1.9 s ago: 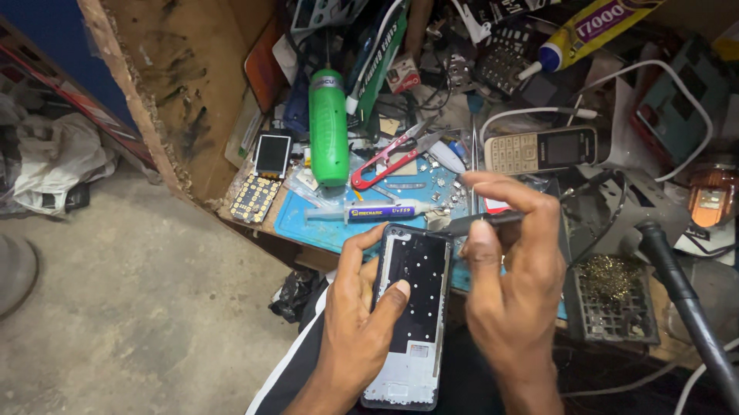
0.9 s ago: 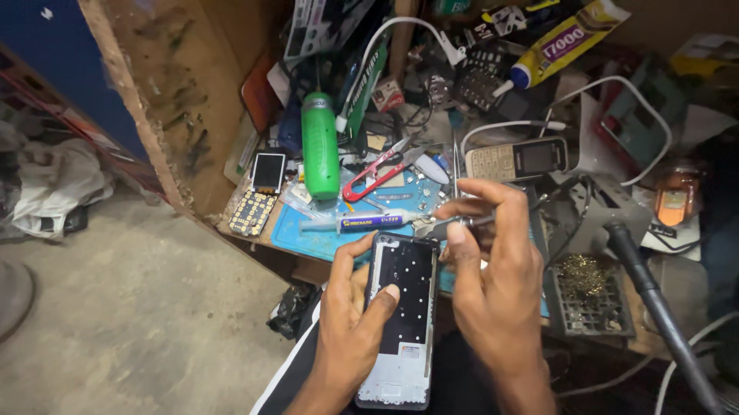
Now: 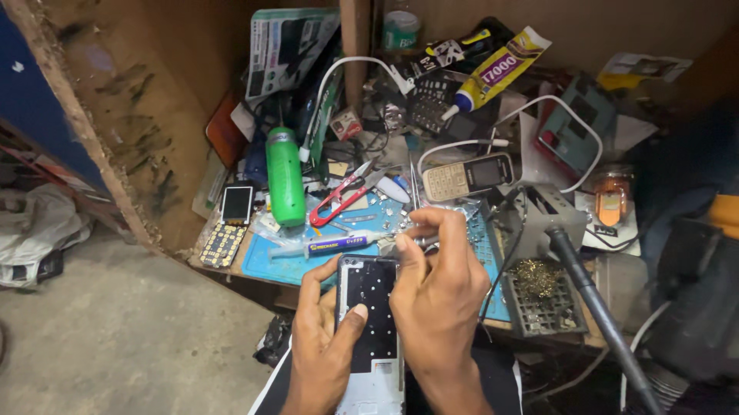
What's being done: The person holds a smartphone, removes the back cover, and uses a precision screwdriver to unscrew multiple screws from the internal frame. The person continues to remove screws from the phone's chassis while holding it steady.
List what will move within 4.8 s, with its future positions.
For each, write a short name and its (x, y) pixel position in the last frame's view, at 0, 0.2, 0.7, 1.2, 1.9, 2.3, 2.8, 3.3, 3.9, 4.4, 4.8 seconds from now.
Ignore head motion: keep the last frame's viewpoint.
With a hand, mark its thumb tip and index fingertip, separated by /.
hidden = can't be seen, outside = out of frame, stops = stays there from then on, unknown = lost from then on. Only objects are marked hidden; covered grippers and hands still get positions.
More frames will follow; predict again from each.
smartphone chassis with black and silver frame: (371, 340) (359, 336) (361, 341) (365, 334) (367, 334) (365, 334) (367, 337) (368, 336) (366, 327) (368, 319) (369, 316)
grey precision screwdriver: (425, 241) (416, 250) (416, 254) (445, 265) (430, 264) (427, 263) (421, 258) (416, 257) (408, 248) (406, 242) (411, 232)
left hand: (364, 308)/(343, 258) (354, 304)/(341, 260) (354, 306)/(340, 260) (361, 306)/(344, 257) (365, 306)/(347, 257) (364, 306)/(349, 258) (365, 304)/(349, 257) (364, 303)/(347, 256) (363, 293)/(344, 249) stops
right hand: (408, 237)/(419, 217) (399, 247)/(413, 224) (404, 256)/(417, 236) (436, 261)/(455, 235) (425, 262)/(444, 241) (421, 262)/(440, 240) (411, 257)/(421, 243) (405, 257)/(414, 247) (407, 253)/(416, 239) (410, 242)/(422, 230) (411, 233)/(422, 215)

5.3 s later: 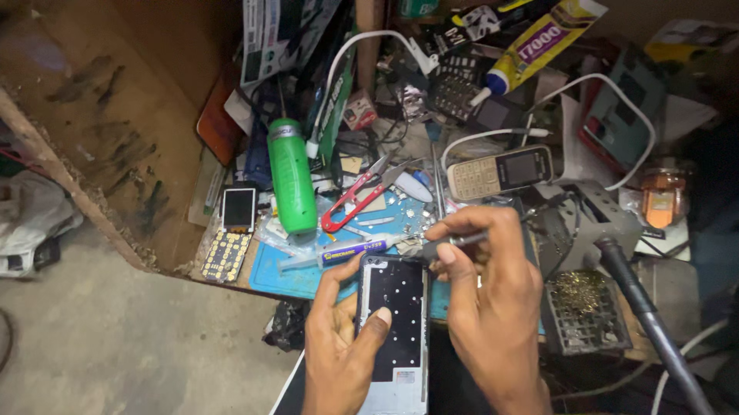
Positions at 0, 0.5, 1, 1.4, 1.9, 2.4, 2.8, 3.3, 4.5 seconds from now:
smartphone chassis with black and silver frame: (393, 342) (405, 323) (461, 263) (446, 257) (447, 253) (447, 253) (446, 254) (448, 254) (427, 330)
grey precision screwdriver: (447, 244) (468, 216) (572, 210) (561, 194) (533, 197) (532, 194) (529, 195) (528, 198) (544, 264)
flux syringe with blue label: (342, 254) (324, 261) (351, 247) stops
left hand: (388, 310)/(366, 258) (403, 289)/(387, 240) (455, 233)/(435, 181) (440, 226)/(414, 176) (440, 229)/(416, 170) (441, 231)/(415, 172) (441, 230)/(415, 172) (443, 230)/(419, 173) (421, 298)/(397, 242)
right hand: (448, 243)/(455, 223) (461, 211)/(471, 199) (565, 212)/(611, 199) (555, 189)/(596, 178) (526, 193)/(562, 184) (526, 190)/(560, 180) (523, 192)/(556, 182) (520, 194)/(550, 192) (534, 262)/(560, 244)

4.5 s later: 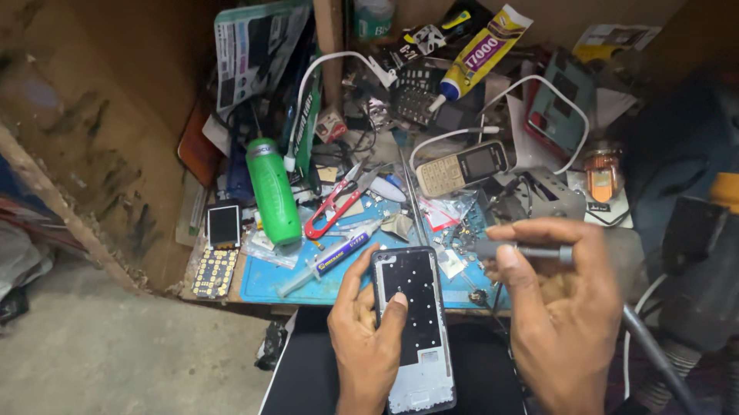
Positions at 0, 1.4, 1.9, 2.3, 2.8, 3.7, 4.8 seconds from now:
smartphone chassis with black and silver frame: (412, 329) (416, 328) (415, 329) (414, 331) (414, 336) (422, 318) (346, 312)
grey precision screwdriver: (514, 250) (482, 249) (482, 244) (492, 252) (517, 347) (478, 346) (501, 330)
left hand: (404, 298)/(375, 246) (407, 297)/(379, 246) (405, 297)/(376, 247) (406, 298)/(377, 247) (397, 302)/(376, 246) (368, 295)/(405, 258) (280, 284)/(337, 244)
right hand: (505, 249)/(526, 230) (483, 258)/(476, 238) (467, 246)/(479, 240) (474, 251)/(487, 241) (515, 345)/(520, 330) (457, 338)/(473, 332) (500, 327)/(499, 318)

